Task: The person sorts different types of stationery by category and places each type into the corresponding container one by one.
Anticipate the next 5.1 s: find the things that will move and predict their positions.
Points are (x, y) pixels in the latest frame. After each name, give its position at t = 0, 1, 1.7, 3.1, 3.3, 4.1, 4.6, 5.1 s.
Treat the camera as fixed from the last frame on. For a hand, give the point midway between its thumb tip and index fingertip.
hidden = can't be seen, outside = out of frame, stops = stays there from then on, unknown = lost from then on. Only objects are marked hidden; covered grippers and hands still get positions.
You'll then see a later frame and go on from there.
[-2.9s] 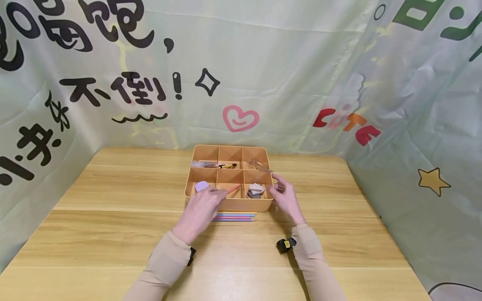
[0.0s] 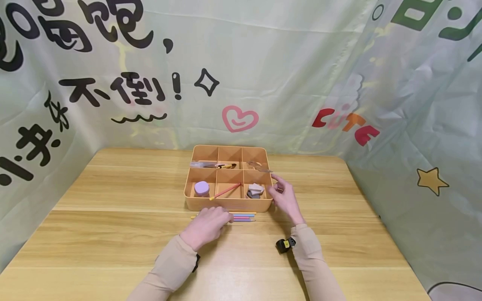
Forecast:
purple pencil: (232, 221) (232, 221) (228, 222) (228, 224) (230, 223) (236, 213) (239, 194) (235, 183)
left hand: (230, 226) (224, 222) (222, 222) (223, 228) (225, 227) (234, 217) (232, 200) (230, 190)

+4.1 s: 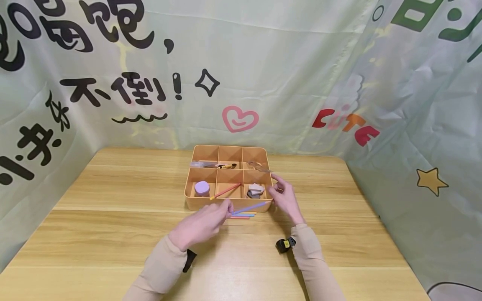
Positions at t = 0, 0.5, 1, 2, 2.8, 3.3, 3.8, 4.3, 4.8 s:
purple pencil: (236, 212) (240, 194) (235, 183) (219, 186) (225, 191) stops
left hand: (234, 217) (233, 200) (230, 190) (222, 190) (227, 193) (227, 198) stops

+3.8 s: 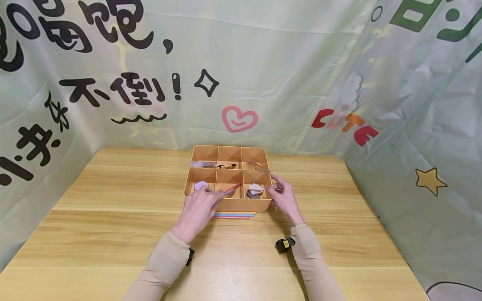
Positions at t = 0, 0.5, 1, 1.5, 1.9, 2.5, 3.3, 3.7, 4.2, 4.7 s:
left hand: (228, 198) (227, 198) (230, 196) (246, 224) (240, 228) (233, 229) (228, 228) (227, 229) (224, 227) (217, 223)

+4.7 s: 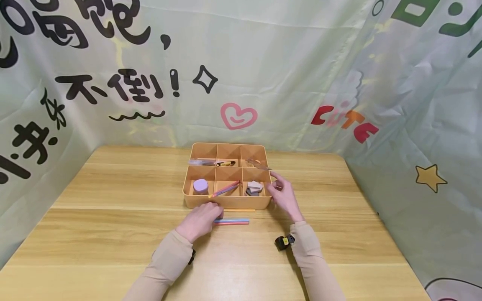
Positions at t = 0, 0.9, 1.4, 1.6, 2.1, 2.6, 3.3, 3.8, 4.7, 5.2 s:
light blue pencil: (224, 221) (224, 219) (227, 220) (228, 217) (232, 212) (230, 193) (218, 172) (217, 178) (220, 184) (224, 188)
left hand: (217, 220) (218, 223) (222, 225) (224, 224) (228, 217) (225, 198) (214, 180) (216, 184) (221, 188) (224, 191)

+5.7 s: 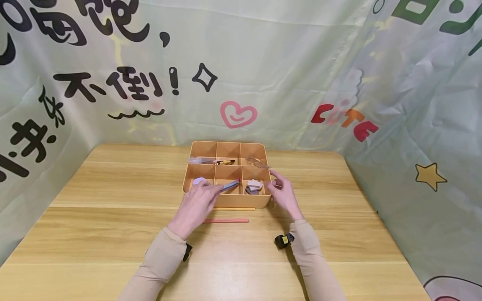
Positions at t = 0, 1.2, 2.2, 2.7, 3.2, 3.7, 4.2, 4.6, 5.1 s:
pink pencil: (219, 222) (219, 222) (219, 222) (220, 222) (218, 223) (219, 222) (222, 214) (221, 207) (214, 194)
left hand: (225, 191) (238, 204) (218, 227) (208, 223) (202, 225) (205, 226) (211, 224) (211, 223) (208, 213)

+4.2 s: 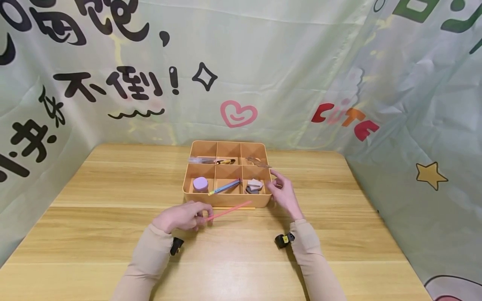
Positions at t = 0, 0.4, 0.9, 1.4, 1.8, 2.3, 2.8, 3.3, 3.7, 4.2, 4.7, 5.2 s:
pink pencil: (222, 213) (221, 207) (215, 194) (214, 178) (212, 174) (212, 176) (214, 178) (216, 180) (218, 181) (221, 183) stops
left hand: (211, 223) (212, 223) (209, 212) (207, 197) (207, 186) (208, 183) (212, 185) (215, 187) (218, 188) stops

